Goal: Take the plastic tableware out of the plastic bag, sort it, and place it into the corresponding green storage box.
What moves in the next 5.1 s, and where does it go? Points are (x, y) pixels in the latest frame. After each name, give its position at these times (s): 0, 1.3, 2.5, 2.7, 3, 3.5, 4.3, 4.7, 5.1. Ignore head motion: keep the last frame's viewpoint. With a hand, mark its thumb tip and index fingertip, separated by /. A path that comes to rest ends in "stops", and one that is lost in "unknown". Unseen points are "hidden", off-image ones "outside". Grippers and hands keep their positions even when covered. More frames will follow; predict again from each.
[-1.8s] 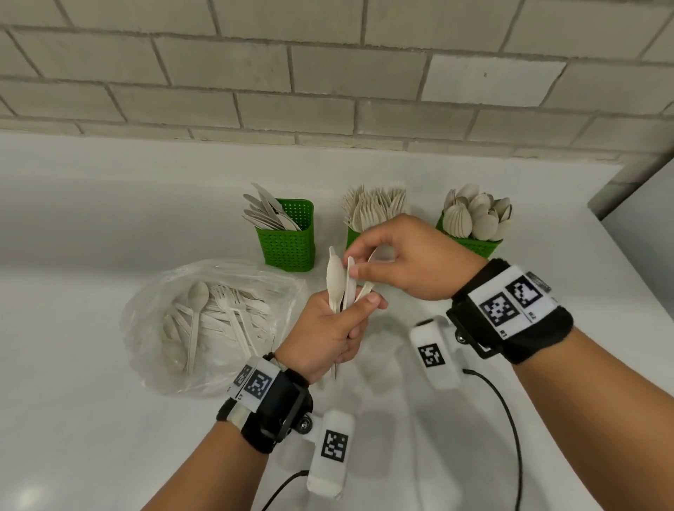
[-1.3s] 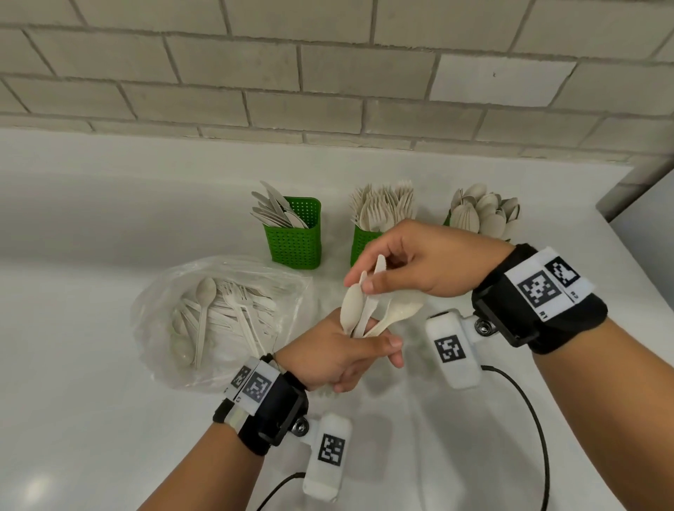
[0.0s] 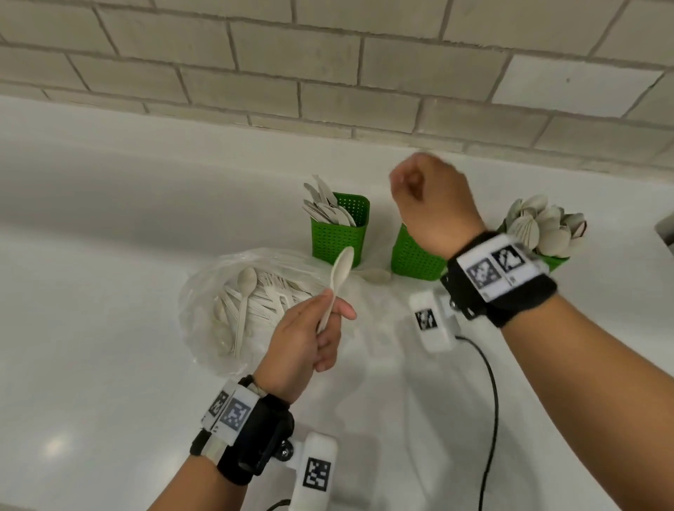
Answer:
clear plastic bag: (253, 311) (253, 311) (253, 311) (253, 311) (253, 311) (253, 311) (277, 305) (280, 296) (266, 300)
white plastic spoon: (335, 287) (493, 289) (601, 178) (589, 193) (574, 199) hidden hidden hidden hidden
bunch of white plastic cutlery: (276, 298) (276, 298) (276, 298) (276, 298) (276, 298) (276, 298) (269, 297) (261, 304) (261, 296)
left hand: (329, 291)/(352, 318) (480, 290)/(506, 306) (457, 316)/(468, 310) (456, 316)/(466, 311) (453, 318)/(464, 312) (441, 296)/(446, 293) (250, 293)/(237, 282) (248, 281)/(236, 281) (223, 279)/(217, 279)
right hand: (393, 188)/(389, 184) (513, 273)/(515, 262) (656, 126)/(640, 108) (626, 142)/(609, 130) (597, 156)/(577, 146) (564, 194)/(536, 200) (269, 328)/(287, 284) (265, 324)/(278, 296) (266, 316)/(276, 313)

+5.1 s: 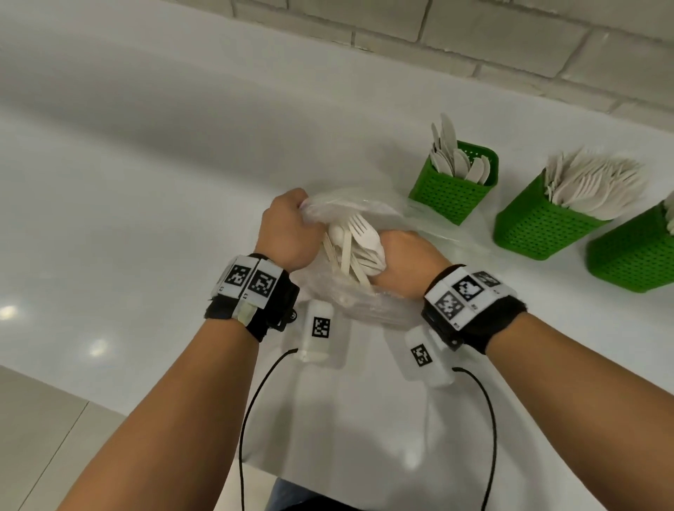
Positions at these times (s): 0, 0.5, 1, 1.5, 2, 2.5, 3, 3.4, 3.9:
bunch of white plastic cutlery: (360, 248) (376, 249) (385, 257) (411, 247) (468, 201) (559, 278) (579, 293) (554, 286) (558, 285)
white plastic spoon: hidden hidden hidden hidden hidden hidden hidden (610, 277) (670, 285)
left hand: (318, 222)/(314, 222) (300, 213)/(301, 222) (321, 226)/(319, 225) (331, 213)/(331, 177) (523, 218)/(503, 197) (597, 222)/(596, 240) (609, 254)/(614, 252) (583, 260)/(590, 248) (588, 261)/(599, 253)
right hand: (361, 270)/(373, 269) (386, 280)/(391, 274) (371, 296)/(377, 295) (372, 271)/(378, 259) (429, 243)/(421, 193) (597, 318)/(579, 306) (638, 314)/(618, 321) (639, 292)/(630, 290) outside

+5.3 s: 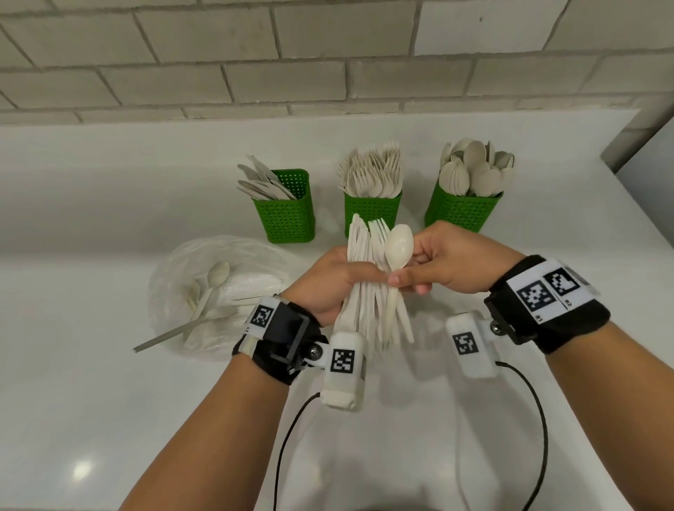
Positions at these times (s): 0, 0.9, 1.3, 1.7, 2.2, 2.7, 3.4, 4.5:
bunch of white plastic cutlery: (369, 282) (342, 257) (337, 252) (377, 277) (376, 266) (366, 266) (345, 262) (378, 275)
white plastic fork: hidden (376, 254) (420, 235) (402, 277) (395, 264) hidden hidden hidden
small bunch of plastic forks and spoons: hidden hidden hidden hidden hidden (394, 254) (397, 270) (477, 186)
left hand: (392, 282)/(405, 263) (345, 222)/(349, 215) (353, 236)/(359, 227) (398, 284)/(417, 267) (390, 254)/(397, 252) (381, 259)/(389, 258) (346, 228)/(349, 218) (400, 262)/(409, 277)
right hand: (388, 282)/(391, 282) (390, 282)/(387, 293) (458, 222)/(456, 221) (410, 238)/(408, 234) (383, 257)/(375, 282) (385, 261)/(390, 284) (383, 306)/(404, 315) (447, 190)/(443, 223)

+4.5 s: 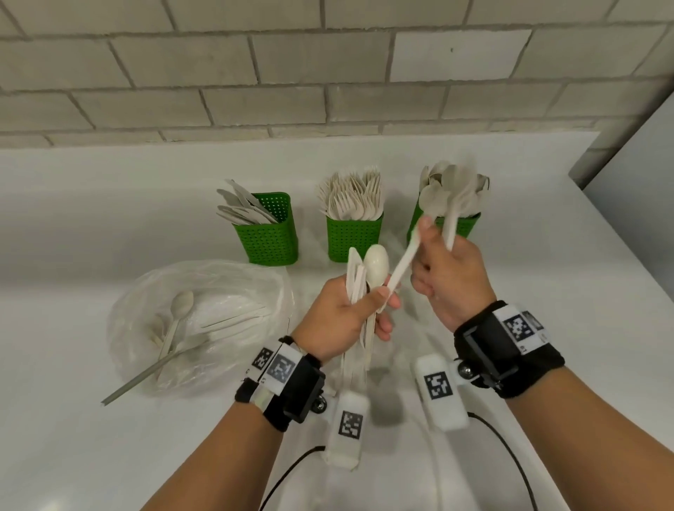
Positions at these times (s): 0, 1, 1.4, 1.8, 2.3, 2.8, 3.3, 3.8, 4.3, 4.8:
bunch of white plastic cutlery: (362, 300) (353, 285) (366, 297) (367, 288) (331, 281) (328, 271) (331, 286) (367, 296) (371, 293) (352, 292)
small bunch of plastic forks and spoons: (455, 211) (414, 237) (421, 234) (401, 251) (392, 284) (420, 267) (467, 232) (431, 249) (433, 248) (439, 256)
left hand: (383, 286)/(393, 301) (371, 266)/(386, 269) (389, 284)/(398, 292) (387, 283)/(398, 288) (325, 228)/(330, 243) (315, 237)/(324, 244) (345, 258)/(361, 265) (384, 275)/(394, 293) (384, 274)/(396, 282) (369, 257)/(392, 268)
right hand: (426, 215)/(424, 247) (385, 252)/(374, 261) (397, 242)/(394, 272) (383, 263)/(373, 271) (356, 322)/(370, 323) (383, 285)/(384, 285) (422, 249)/(423, 242) (390, 263)/(393, 268) (393, 253)/(392, 256) (407, 243)/(401, 254)

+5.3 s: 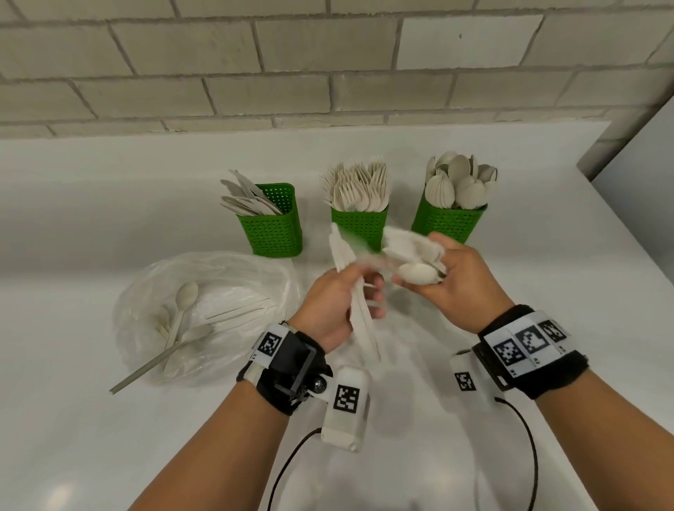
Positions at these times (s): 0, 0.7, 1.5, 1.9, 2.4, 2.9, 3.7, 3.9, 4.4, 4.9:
bunch of white plastic cutlery: (354, 290) (351, 280) (418, 267) (363, 282) (439, 249) (408, 259) (406, 268) (392, 266) (381, 282) (354, 280)
left hand: (374, 258)/(389, 267) (359, 243)/(386, 244) (324, 232)/(359, 250) (301, 211)/(323, 249) (368, 273)/(360, 227) (446, 291)/(416, 253) (405, 301)/(413, 261) (402, 288)/(397, 258) (390, 304)/(397, 292) (387, 317)/(411, 299)
right hand: (395, 277)/(407, 278) (381, 282)/(385, 299) (379, 291)/(393, 305) (358, 312)/(369, 330) (406, 278)/(436, 299) (375, 278)/(366, 273) (374, 301)/(368, 276) (381, 303)/(369, 276) (374, 323)/(364, 303) (377, 251)/(380, 270)

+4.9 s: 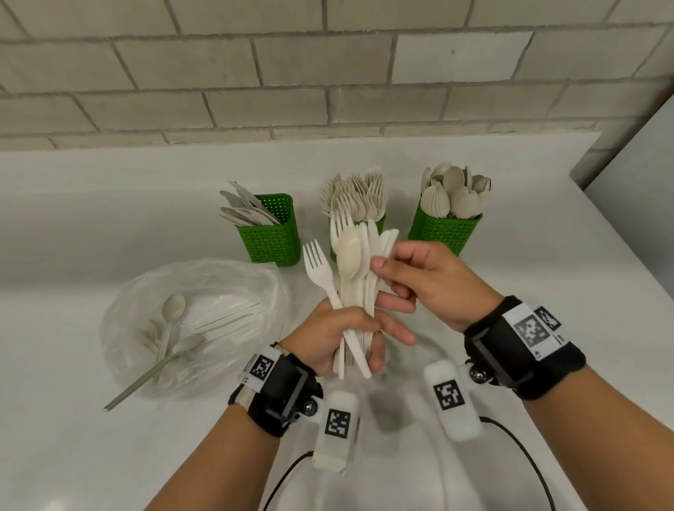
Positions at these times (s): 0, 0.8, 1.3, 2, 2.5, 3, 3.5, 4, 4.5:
bunch of white plastic cutlery: (351, 290) (336, 295) (317, 291) (241, 289) (229, 290) (221, 291) (236, 286) (237, 283) (224, 284)
white plastic knives: (381, 258) (415, 252) (370, 241) (270, 147) (282, 95) (260, 207) hidden hidden hidden
white plastic knife: hidden hidden hidden hidden hidden hidden (351, 296) (316, 149) (268, 215)
left hand: (384, 326)/(407, 308) (366, 307)/(392, 298) (346, 302)/(369, 292) (268, 284)/(291, 279) (255, 283)/(279, 277) (247, 283)/(271, 276) (264, 278)/(283, 271) (267, 277)/(286, 269) (254, 279)/(276, 272)
right hand: (373, 261)/(377, 280) (409, 225)/(397, 237) (339, 260)/(341, 268) (259, 142)/(273, 168) (253, 81)/(257, 128) (287, 212)/(293, 210) (368, 305)/(366, 299) (310, 184)/(312, 168) (272, 210)/(278, 209)

